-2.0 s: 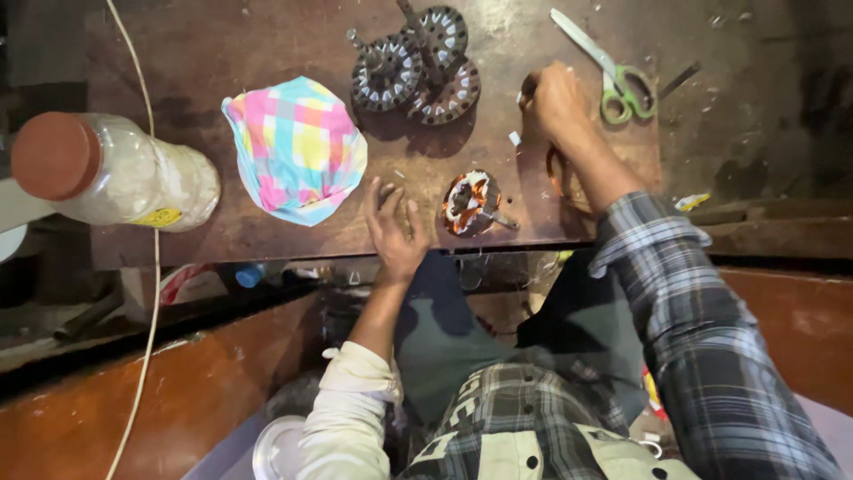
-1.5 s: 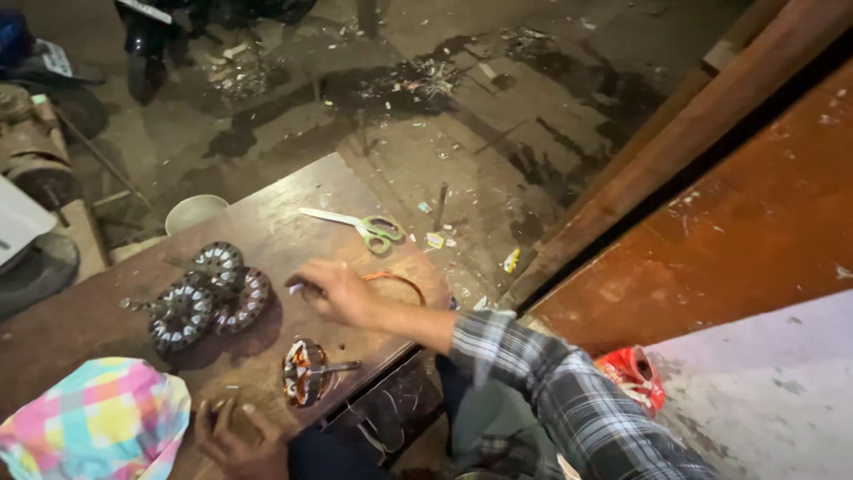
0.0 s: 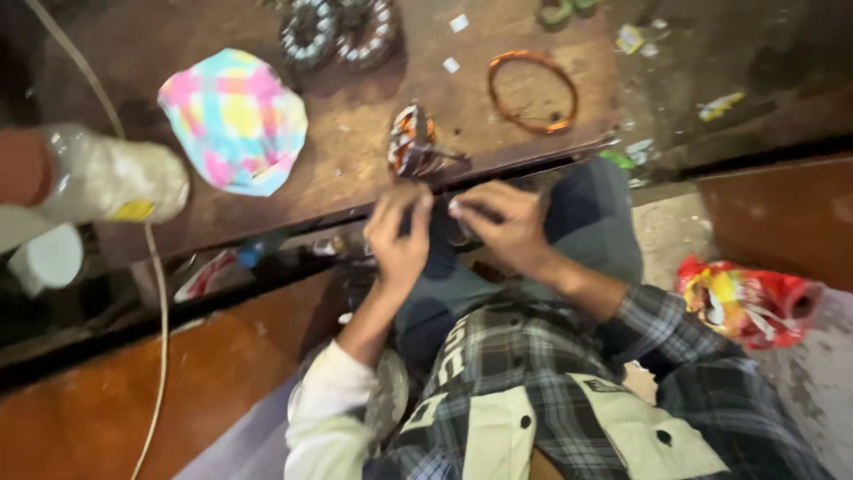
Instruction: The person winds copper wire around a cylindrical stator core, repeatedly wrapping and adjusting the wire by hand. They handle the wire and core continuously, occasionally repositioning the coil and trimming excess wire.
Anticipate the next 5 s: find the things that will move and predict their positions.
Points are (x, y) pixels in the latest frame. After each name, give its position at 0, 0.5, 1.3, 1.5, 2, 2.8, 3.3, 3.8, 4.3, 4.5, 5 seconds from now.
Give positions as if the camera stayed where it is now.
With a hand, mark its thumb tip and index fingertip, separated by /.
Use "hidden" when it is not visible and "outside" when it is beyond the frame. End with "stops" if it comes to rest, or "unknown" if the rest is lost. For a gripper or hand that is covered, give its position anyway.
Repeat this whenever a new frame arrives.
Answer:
small white insulation paper piece: (454, 207) (445, 185) (430, 151) (427, 150) (423, 149) (424, 152) (424, 151) hidden hidden hidden hidden
left hand: (423, 196)/(422, 193) (407, 128)/(403, 106) (407, 143)/(401, 117) (405, 144)/(400, 119) (406, 141)/(401, 116) (397, 139)/(406, 117) (398, 140)/(408, 116) (399, 138)/(410, 112) (357, 134)/(371, 120) (363, 126)/(387, 111) (400, 161)/(385, 145)
right hand: (458, 209)/(461, 199) (440, 165)/(438, 153) (445, 152)/(442, 138) (435, 157)/(437, 142) (430, 154)/(432, 140) (439, 156)/(430, 142) (432, 151)/(429, 140) (428, 147)/(430, 139) (409, 185)/(440, 77) (405, 185)/(430, 78) (440, 155)/(445, 129)

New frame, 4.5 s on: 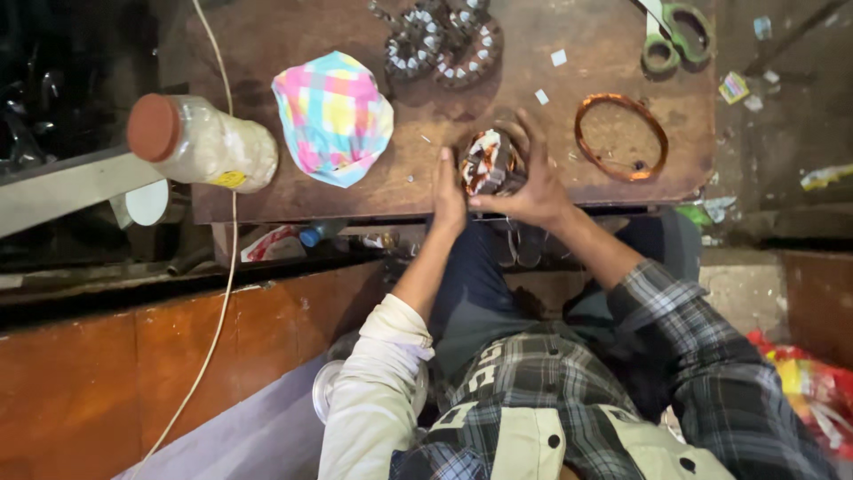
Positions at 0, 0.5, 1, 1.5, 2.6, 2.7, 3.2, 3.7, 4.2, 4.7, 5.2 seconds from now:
copper wire coil: (621, 137) (621, 137) (621, 137) (621, 137) (620, 134) (624, 130) (631, 140) (635, 134) (672, 202) (668, 223) (663, 251)
left hand: (445, 143)/(468, 131) (474, 183)/(463, 165) (490, 183)/(485, 154) (484, 173)/(485, 140) (518, 268)/(511, 251) (523, 267)/(519, 252) outside (316, 329)/(358, 333) (616, 291)/(648, 270) (627, 195)/(645, 203) (605, 218)/(616, 236)
right hand: (473, 206)/(520, 110) (513, 185)/(523, 160) (512, 168)/(511, 152) (512, 170)/(508, 155) (612, 177)/(621, 157) (614, 167)/(620, 156) (630, 171)/(638, 163) (637, 161)/(645, 158) (691, 251)/(699, 242) (685, 281)/(686, 259) (683, 278)/(707, 241)

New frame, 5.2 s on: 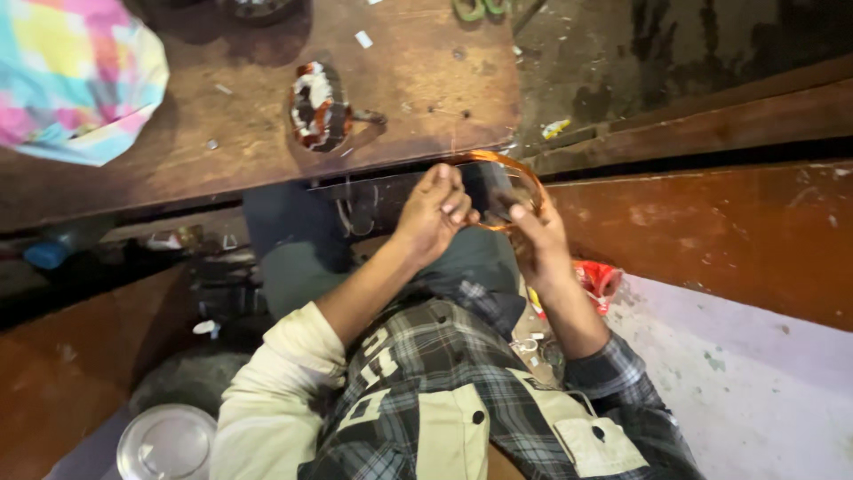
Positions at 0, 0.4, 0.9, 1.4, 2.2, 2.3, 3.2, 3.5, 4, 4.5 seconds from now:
copper wire coil: (496, 191) (512, 268) (496, 270) (471, 259) (493, 246) (484, 236) (430, 239) (413, 240) (434, 198) (402, 197)
left hand: (442, 167)/(454, 184) (463, 271)/(488, 272) (456, 229)/(486, 250) (430, 208)/(436, 243) (402, 224)/(417, 231) (440, 258)/(452, 245) (433, 224)/(431, 217) (392, 201)/(405, 224) (393, 176)/(412, 196) (375, 172)/(384, 199)
right hand: (514, 212)/(523, 179) (564, 314)/(525, 302) (559, 270)/(537, 274) (529, 262)/(502, 274) (511, 263)/(500, 267) (488, 278)/(483, 270) (381, 222)/(382, 206) (567, 117)/(556, 123) (418, 267)/(423, 224) (418, 228)/(421, 194)

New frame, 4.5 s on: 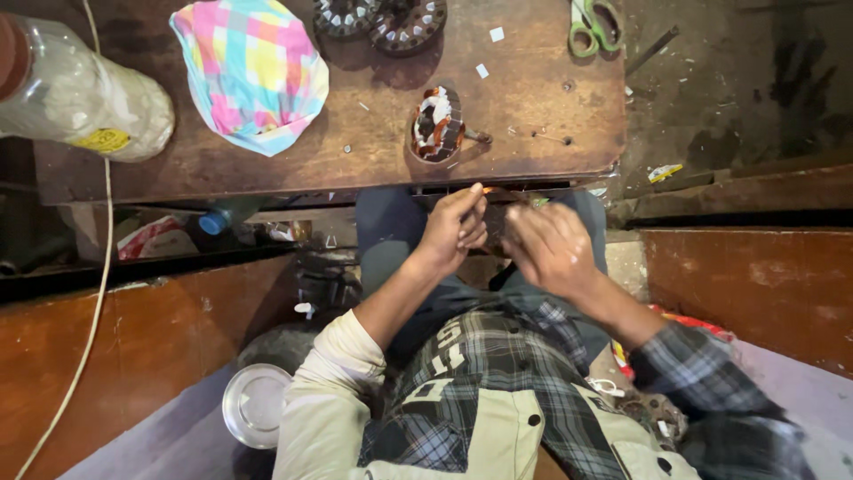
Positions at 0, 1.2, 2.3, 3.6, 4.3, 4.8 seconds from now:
copper wire coil: (497, 211) (526, 146) (465, 205) (462, 185) (451, 148) (450, 156)
left hand: (475, 186)/(480, 211) (444, 167)/(414, 48) (440, 193)/(450, 210) (441, 162)/(439, 187) (440, 123)/(442, 106) (419, 118)/(424, 102)
right hand: (507, 241)/(516, 209) (516, 142)/(517, 107) (482, 247)/(475, 216) (469, 169)/(463, 145) (473, 122)/(469, 106) (470, 122)/(467, 108)

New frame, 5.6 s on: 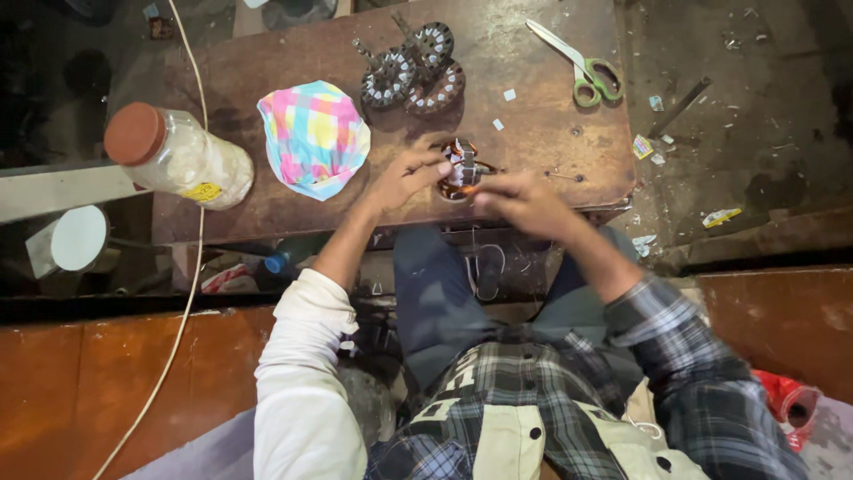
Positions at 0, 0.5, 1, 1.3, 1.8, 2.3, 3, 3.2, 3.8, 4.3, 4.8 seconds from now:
copper wire coil: (480, 180) (500, 173) (502, 161) (502, 161) (501, 165) (503, 186) (480, 171) (475, 175) (461, 187) (466, 193) (462, 194)
left hand: (451, 170)/(461, 166) (458, 190)/(461, 173) (452, 192)/(459, 180) (453, 196)/(457, 180) (457, 181)/(459, 158) (465, 190)/(454, 164) (471, 183)/(474, 179) (459, 176)/(466, 177) (441, 184)/(456, 158) (449, 176)/(448, 162) (454, 171)/(455, 158)
right hand: (483, 201)/(473, 197) (472, 191)/(466, 177) (481, 190)/(478, 180) (478, 192)/(477, 182) (479, 188)/(480, 147) (495, 216)/(488, 196) (501, 175)/(474, 170) (482, 177)/(497, 148) (475, 180)/(465, 155) (478, 172)/(472, 159) (477, 173)/(476, 162)

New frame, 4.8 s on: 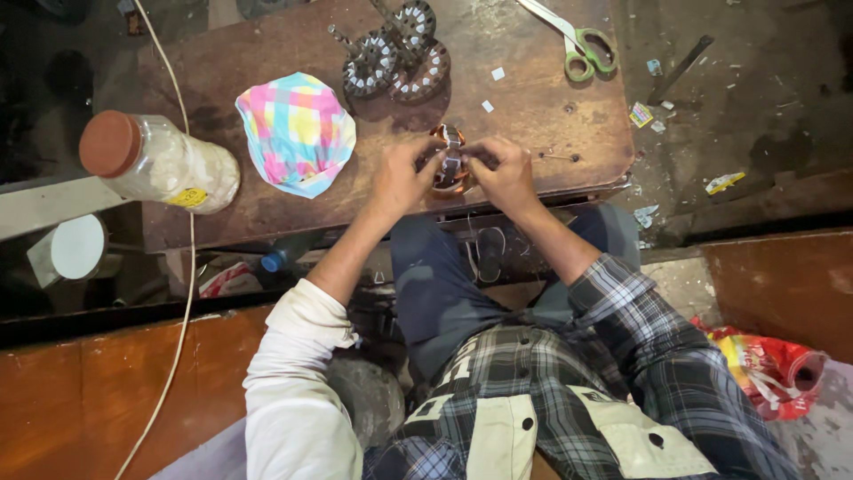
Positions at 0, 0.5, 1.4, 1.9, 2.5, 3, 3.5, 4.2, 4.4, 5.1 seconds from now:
copper wire coil: (452, 181) (449, 187) (438, 192) (456, 143) (461, 152) (435, 153) (456, 171) (463, 160) (463, 159) (470, 158)
left hand: (443, 158)/(442, 145) (438, 158)/(441, 142) (442, 151)/(433, 139) (453, 164)/(453, 138) (442, 172)/(447, 140) (429, 170)/(434, 148) (426, 184)/(436, 168) (430, 186)/(438, 169) (429, 185)/(437, 162) (438, 169)/(432, 163)
right hand: (466, 158)/(465, 147) (467, 155)/(466, 145) (437, 202)/(439, 185) (459, 150)/(464, 149) (456, 164)/(473, 155) (439, 175)/(431, 157) (459, 190)/(454, 175) (463, 189)/(461, 175) (457, 189)/(460, 174) (462, 184)/(463, 171)

